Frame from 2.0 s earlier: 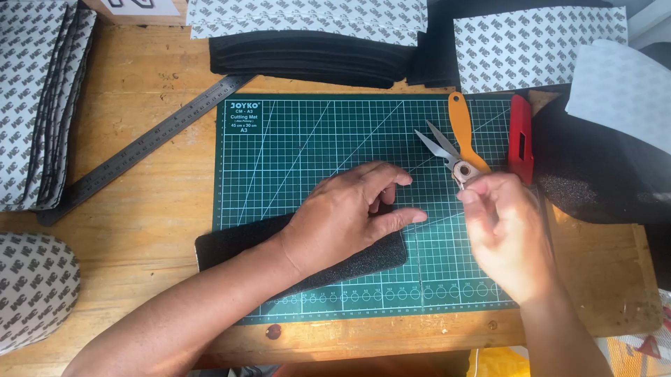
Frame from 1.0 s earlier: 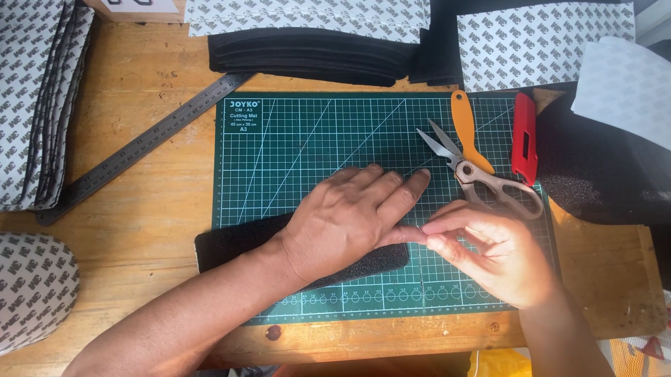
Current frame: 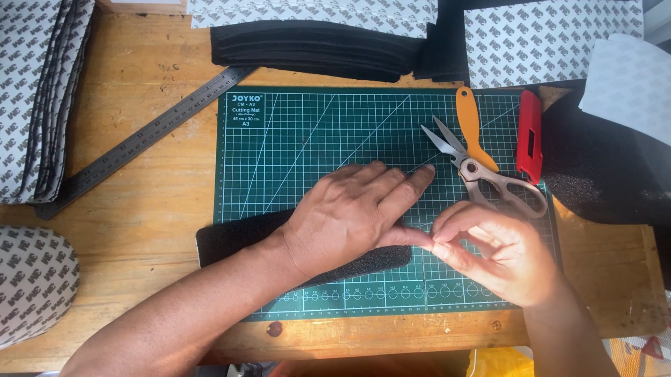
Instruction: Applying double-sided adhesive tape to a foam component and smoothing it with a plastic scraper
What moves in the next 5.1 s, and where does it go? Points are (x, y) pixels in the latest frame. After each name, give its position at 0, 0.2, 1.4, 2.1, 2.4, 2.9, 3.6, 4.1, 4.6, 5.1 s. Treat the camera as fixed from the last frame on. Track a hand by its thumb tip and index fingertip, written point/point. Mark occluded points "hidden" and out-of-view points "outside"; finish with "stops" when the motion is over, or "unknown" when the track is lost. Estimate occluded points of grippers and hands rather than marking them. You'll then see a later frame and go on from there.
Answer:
small white tape scrap: hidden hidden (430, 213) (458, 231) hidden hidden hidden hidden hidden hidden
left hand: (431, 249)/(425, 171) (429, 244)/(422, 170) (414, 217)/(430, 187) (425, 226)/(436, 191) (419, 212)/(430, 184) (426, 214)/(432, 213) (434, 237)/(449, 236) (440, 263)/(447, 200) (451, 281)/(456, 180) (456, 278)/(455, 179)
right hand: (441, 255)/(437, 243) (440, 247)/(438, 239) (439, 220)/(440, 214) (438, 228)/(444, 217) (472, 240)/(471, 246) (535, 252)/(530, 236) (451, 245)/(456, 227) (471, 258)/(479, 252) (456, 287)/(457, 280) (456, 292)/(461, 276)

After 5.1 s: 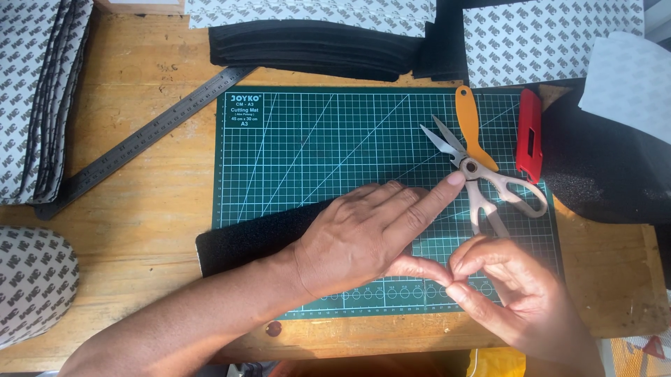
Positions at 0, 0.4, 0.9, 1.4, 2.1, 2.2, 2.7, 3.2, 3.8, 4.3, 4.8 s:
black foam piece: (292, 234) (292, 234) (292, 234) (292, 234) (292, 234) (292, 234) (292, 234) (292, 234) (292, 234) (292, 234) (301, 252)
left hand: (454, 278)/(453, 179) (453, 274)/(451, 176) (457, 278)/(461, 186) (456, 276)/(463, 190) (453, 268)/(447, 167) (452, 266)/(449, 169) (451, 269)/(454, 177) (435, 212)/(433, 166) (433, 236)/(389, 236) (435, 305)/(402, 301) (407, 311)/(402, 311)
right hand: (455, 292)/(460, 276) (455, 287)/(459, 273) (454, 286)/(455, 279) (449, 281)/(456, 285) (473, 269)/(485, 263) (469, 270)/(471, 258) (452, 268)/(458, 270) (498, 253)/(515, 237) (525, 233)/(522, 226) (551, 254)/(570, 221) (448, 282)/(404, 222)

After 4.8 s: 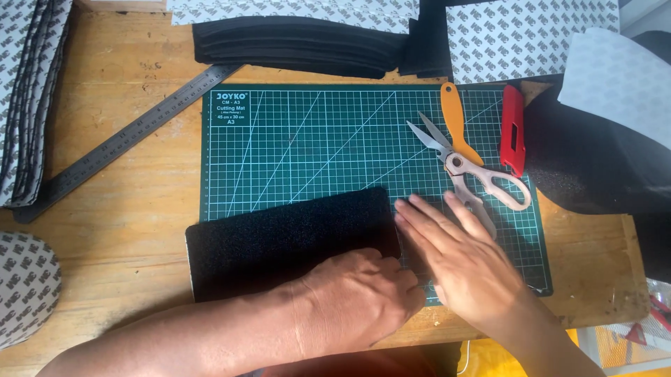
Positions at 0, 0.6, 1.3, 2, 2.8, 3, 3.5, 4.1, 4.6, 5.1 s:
black foam piece: (294, 245) (295, 239) (285, 243) (288, 239) (293, 242) (291, 239) (294, 242) (288, 247) (289, 244) (310, 244)
orange plastic scraper: (455, 123) (455, 123) (434, 116) (532, 228) (586, 280) (528, 293) (641, 281) (514, 258) (400, 282) (394, 240)
left hand: (400, 302)/(395, 303) (389, 285)/(379, 286) (391, 290)/(372, 285) (386, 291)/(370, 285) (389, 293)/(371, 286) (388, 290)/(370, 284) (376, 274)/(354, 279) (340, 325)/(318, 259) (322, 309)/(299, 253) (340, 319)/(323, 260)
right hand: (440, 274)/(395, 215) (497, 172)/(501, 154) (414, 122)/(418, 132) (547, 211)/(571, 243) (607, 263)/(629, 278) (539, 281)/(556, 293) outside/(638, 292) (527, 249)/(518, 242) (453, 293)/(378, 293) (402, 254)/(385, 231)

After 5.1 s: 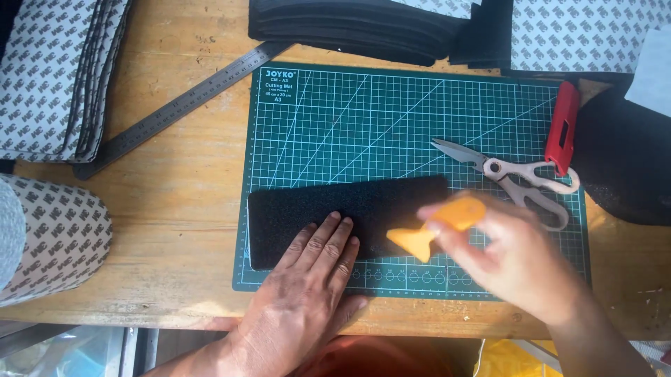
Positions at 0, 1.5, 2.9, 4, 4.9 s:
black foam piece: (350, 221) (361, 227) (369, 231) (362, 223) (354, 217)
orange plastic scraper: (436, 225) (422, 221) (554, 265) (341, 191) (317, 215)
left hand: (370, 300)/(358, 240) (349, 294)/(336, 247) (334, 275)/(318, 225) (378, 320)/(364, 259) (363, 316)/(360, 253)
right hand: (440, 241)/(424, 217) (407, 227)/(397, 212) (518, 257)/(518, 231) (381, 203)/(320, 182) (350, 218)/(293, 204)

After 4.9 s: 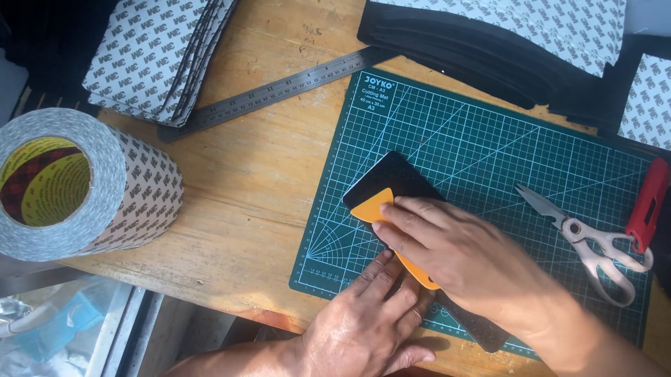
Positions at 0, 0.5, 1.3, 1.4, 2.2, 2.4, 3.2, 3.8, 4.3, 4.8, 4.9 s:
black foam piece: (438, 251) (442, 252) (433, 247) (434, 248) (427, 235) (424, 233) stops
orange plastic scraper: (397, 238) (386, 217) (457, 267) (452, 249) (443, 259) (432, 229) (435, 224) (412, 170) (412, 176) (411, 176) (411, 167)
left hand: (438, 357)/(434, 288) (445, 358)/(441, 285) (453, 338)/(438, 273) (452, 336)/(434, 274) (405, 294)/(418, 257) (409, 288)/(415, 255) (432, 298)/(417, 250) (432, 298)/(422, 251) (430, 298)/(429, 239) stops
right hand: (430, 249)/(377, 222) (415, 232)/(372, 204) (481, 285)/(445, 243) (475, 267)/(439, 227) (465, 282)/(432, 236) (452, 244)/(422, 204) (471, 234)/(422, 194) (425, 191)/(399, 152) (422, 194)/(397, 155) (422, 191)/(396, 154) (422, 186)/(398, 149)

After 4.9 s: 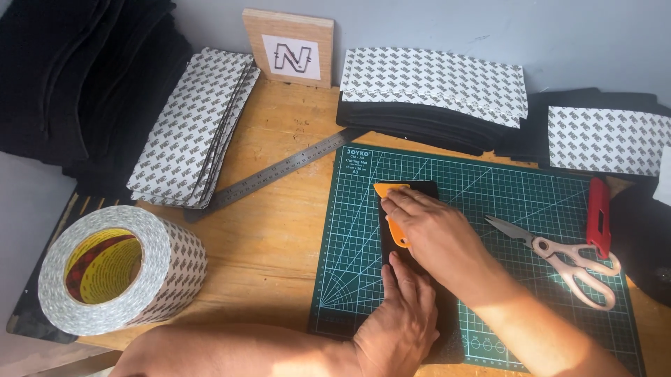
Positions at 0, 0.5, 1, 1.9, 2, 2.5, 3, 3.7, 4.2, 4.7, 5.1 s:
orange plastic scraper: (396, 214) (404, 233) (407, 210) (429, 237) (430, 257) (403, 209) (393, 202) (405, 204) (414, 237) (414, 327) (454, 336)
left hand: (439, 327)/(423, 272) (437, 326)/(422, 273) (436, 329)/(423, 272) (434, 327)/(424, 275) (435, 327)/(424, 274) (437, 323)/(426, 267) (434, 325)/(426, 269) (425, 267)/(403, 268) (428, 202)/(414, 193) (431, 229)/(414, 224) (412, 240)/(419, 210)
right hand: (408, 228)/(383, 201) (415, 245)/(387, 215) (420, 225)/(394, 200) (445, 244)/(416, 218) (448, 265)/(415, 234) (415, 222)/(388, 194) (406, 217)/(381, 191) (438, 225)/(393, 202) (425, 247)/(405, 236) (431, 341)/(395, 303) (454, 351)/(429, 310)

